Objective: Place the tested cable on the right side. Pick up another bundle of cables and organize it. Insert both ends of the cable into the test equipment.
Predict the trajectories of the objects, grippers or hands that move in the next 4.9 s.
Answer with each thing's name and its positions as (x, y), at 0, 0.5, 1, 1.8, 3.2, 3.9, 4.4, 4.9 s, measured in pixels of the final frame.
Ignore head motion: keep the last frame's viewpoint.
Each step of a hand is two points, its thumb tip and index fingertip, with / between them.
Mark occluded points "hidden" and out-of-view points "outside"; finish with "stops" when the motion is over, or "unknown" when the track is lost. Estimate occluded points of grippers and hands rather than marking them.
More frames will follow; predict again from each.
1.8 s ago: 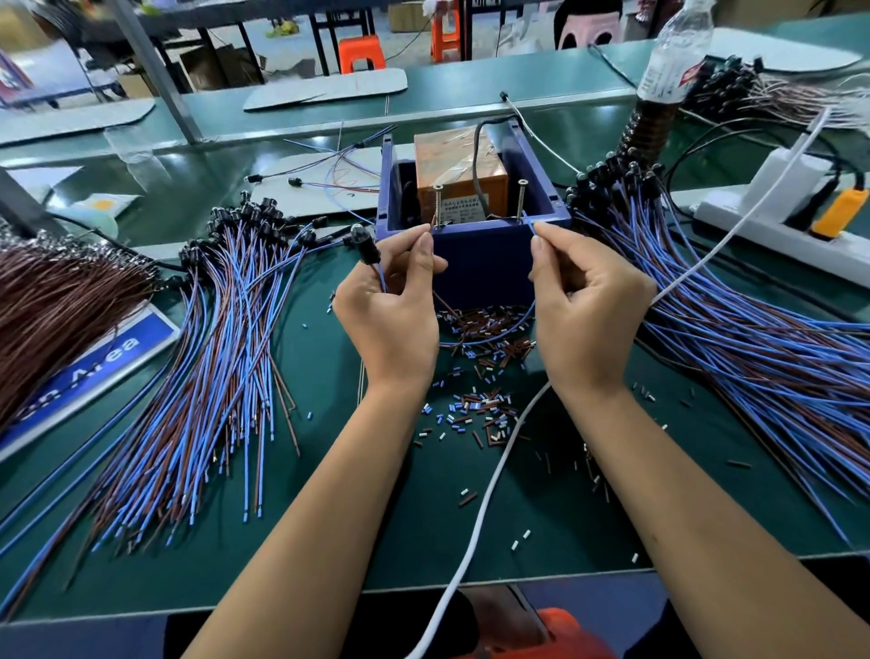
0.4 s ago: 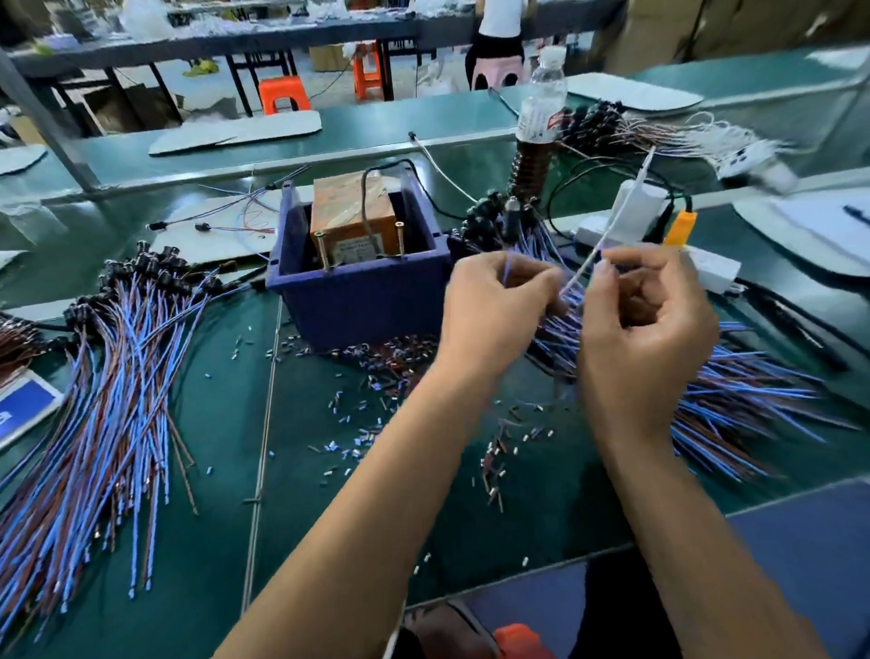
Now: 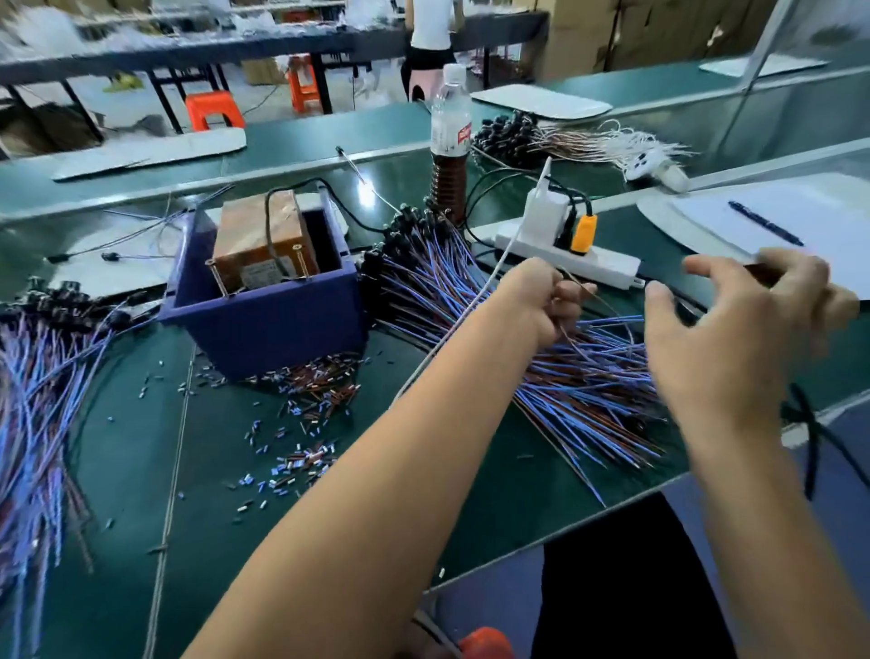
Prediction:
blue and brown cable with bulb socket: (578, 302) (474, 258) hidden hidden hidden hidden hidden hidden
blue and brown cable with bulb socket: hidden hidden hidden hidden (221, 327) (269, 365) (256, 355) (246, 347)
left hand: (557, 292)/(582, 286) (451, 213)/(461, 203) (434, 226)/(436, 257) (103, 391)/(118, 400) (111, 250)/(140, 239) (280, 359)/(286, 348) (268, 347)/(269, 354) (259, 335)/(252, 359)
right hand: (662, 278)/(687, 265) (501, 282)/(508, 312) (534, 330)/(549, 341) (148, 447)/(157, 447) (296, 315)/(294, 329) (312, 329)/(312, 337) (326, 314)/(317, 334) (316, 329)/(315, 336)

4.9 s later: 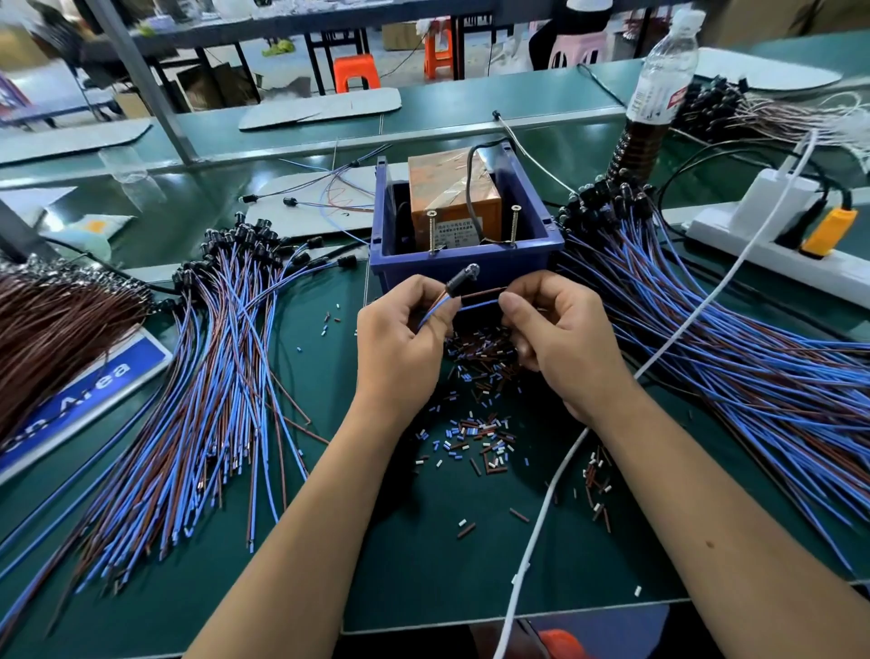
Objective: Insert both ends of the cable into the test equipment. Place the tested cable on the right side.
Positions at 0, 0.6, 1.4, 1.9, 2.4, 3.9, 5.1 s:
blue and brown cable with bulb socket: (438, 304) (444, 308) (461, 368) (459, 369) (467, 357) (713, 273) hidden
left hand: (452, 295)/(448, 318) (453, 286)/(461, 300) (410, 271)/(415, 257) (405, 278)/(420, 264) (409, 278)/(428, 267) (651, 201)/(616, 230) (276, 296)/(277, 285)
right hand: (503, 298)/(504, 305) (477, 297)/(472, 285) (551, 248)/(540, 256) (540, 247)/(529, 256) (550, 251)/(540, 265) (788, 319)/(793, 325) (336, 372)/(336, 351)

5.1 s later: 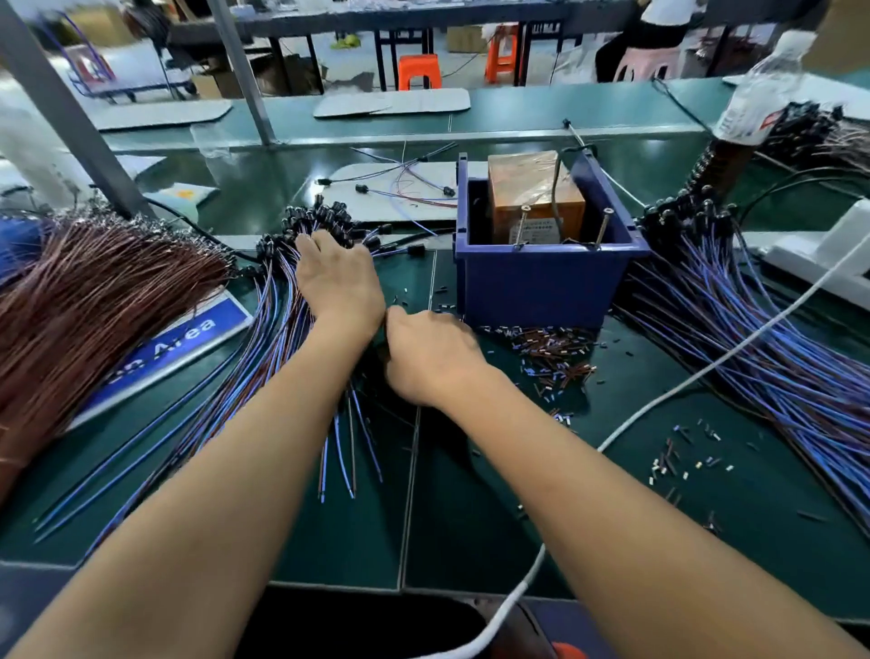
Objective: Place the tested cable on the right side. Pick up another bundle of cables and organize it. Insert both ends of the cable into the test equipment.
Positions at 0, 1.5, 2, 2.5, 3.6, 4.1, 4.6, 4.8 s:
blue and brown cable with bulb socket: hidden (341, 213) (411, 146) (464, 308) (504, 326) (508, 326) (514, 310) (519, 317)
left hand: (351, 275)/(351, 265) (334, 124)/(341, 138) outside (476, 161)/(461, 206) (529, 305)/(530, 314) (526, 304)/(525, 317) (533, 291)/(535, 304) (541, 298)/(546, 311)
right hand: (402, 352)/(403, 332) (376, 349)/(396, 329) (413, 205)/(383, 235) (534, 305)/(538, 307) (554, 311)/(554, 324) (564, 302)/(566, 321) (547, 298)/(542, 295) (564, 294)/(559, 292)

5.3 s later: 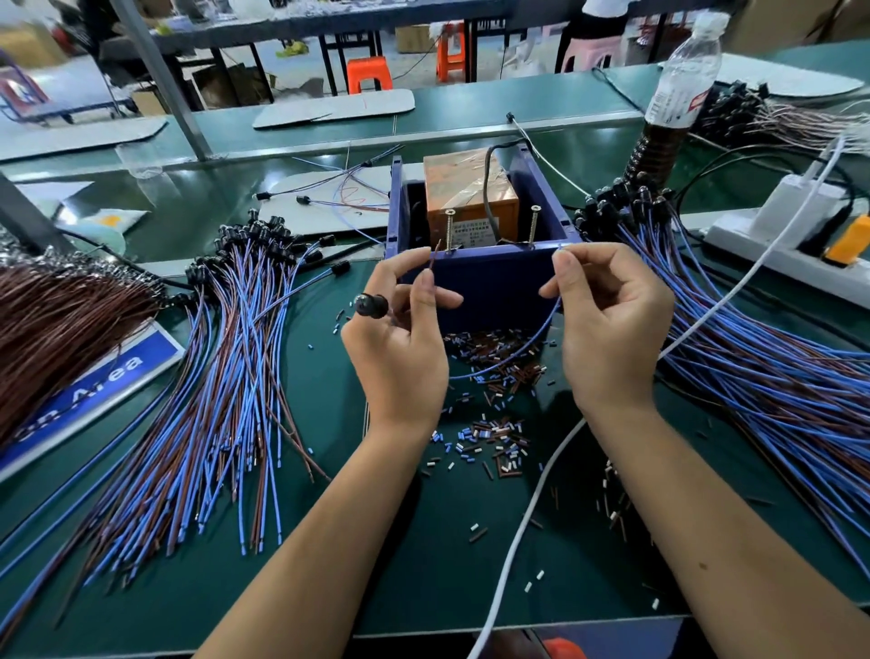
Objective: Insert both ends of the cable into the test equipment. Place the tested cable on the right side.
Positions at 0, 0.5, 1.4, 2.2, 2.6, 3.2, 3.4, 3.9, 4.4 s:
blue and brown cable with bulb socket: (465, 375) (465, 371) (463, 373) (620, 366) outside (812, 290) (762, 290) hidden hidden
left hand: (420, 273)/(426, 260) (423, 266)/(434, 256) (421, 267)/(432, 258) (616, 240)/(637, 247) outside (734, 191)/(744, 232) (713, 203)/(678, 242) (536, 273)/(516, 339) (281, 319)/(269, 310)
right hand: (569, 253)/(559, 261) (563, 242)/(551, 236) (565, 247)/(551, 242) (694, 269)/(699, 245) outside outside (818, 330)/(835, 349) (550, 338)/(567, 347) (337, 378)/(351, 364)

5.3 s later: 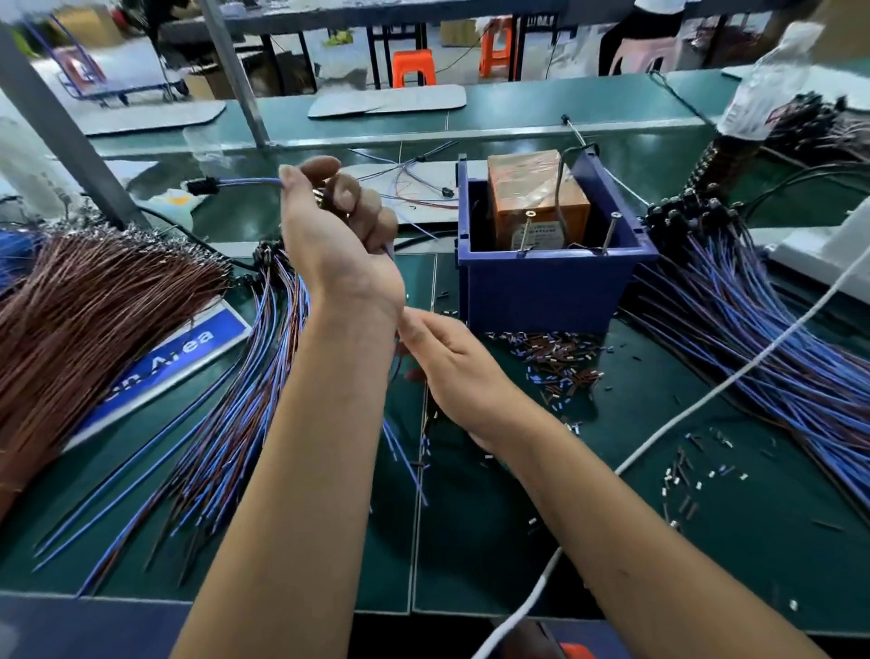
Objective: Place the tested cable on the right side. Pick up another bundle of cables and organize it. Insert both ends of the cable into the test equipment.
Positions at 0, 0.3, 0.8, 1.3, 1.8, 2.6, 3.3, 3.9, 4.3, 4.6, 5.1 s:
blue and brown cable with bulb socket: (389, 251) (369, 230) (600, 310) (537, 339) (515, 300) (531, 325) (528, 365) (530, 363) (642, 381) outside outside
left hand: (294, 171)/(337, 170) (196, 120)/(241, 137) (603, 302)/(605, 282) (546, 314)/(539, 329) (516, 295)/(515, 320) (498, 265)/(512, 275) (505, 269)/(509, 266) (496, 270)/(509, 270) (611, 253)/(629, 259) outside (868, 270)/outside
right hand: (403, 315)/(383, 353) (490, 294)/(466, 317) (584, 305)/(580, 314) (573, 306)/(575, 318) (642, 271)/(631, 295) (627, 269)/(625, 282) (649, 272)/(635, 257) (645, 272)/(632, 257) (770, 289)/(778, 270) outside outside

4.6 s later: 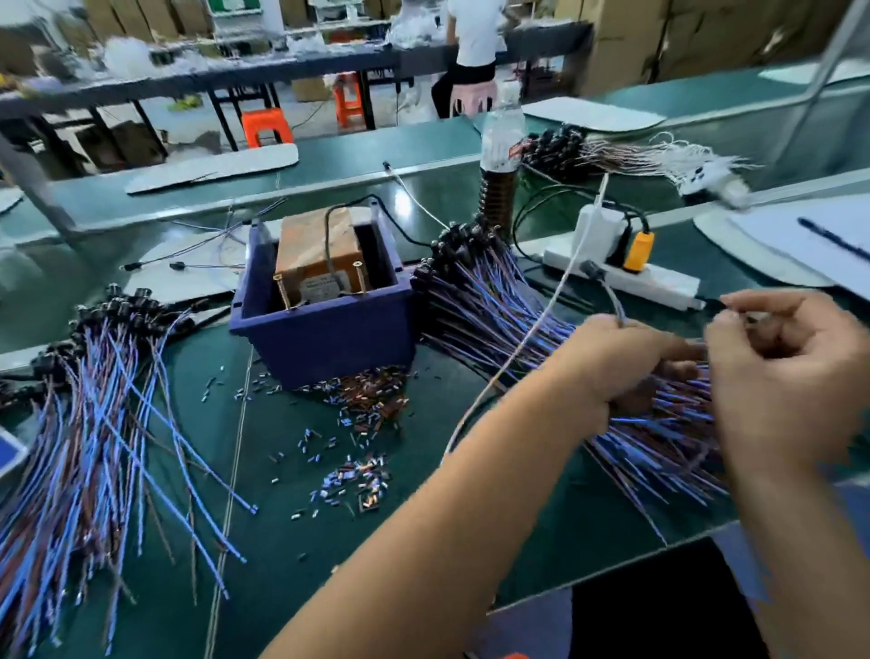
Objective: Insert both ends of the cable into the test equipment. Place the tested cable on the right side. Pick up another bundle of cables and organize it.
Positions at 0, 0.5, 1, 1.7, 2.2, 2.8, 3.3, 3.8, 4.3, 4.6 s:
blue and brown cable with bulb socket: (632, 340) (615, 309) hidden hidden hidden hidden hidden hidden hidden hidden
blue and brown cable with bulb socket: hidden hidden hidden hidden hidden (130, 367) (175, 397) (325, 357) (304, 370) (297, 369)
left hand: (684, 348)/(688, 358) (577, 267)/(619, 267) (529, 284)/(508, 327) (130, 395)/(133, 408) (161, 369)/(142, 376) outside/(11, 324) outside/(23, 289) (320, 357)/(314, 380) (321, 354)/(308, 382) (319, 367)/(310, 389)
right hand: (732, 314)/(730, 301) (641, 327)/(640, 312) (561, 343)/(569, 342) (167, 442)/(186, 426) (200, 393)/(209, 403) (136, 371)/(141, 406) (318, 368)/(325, 375) (344, 359)/(345, 362) (344, 349)/(351, 367) (340, 366)/(356, 382)

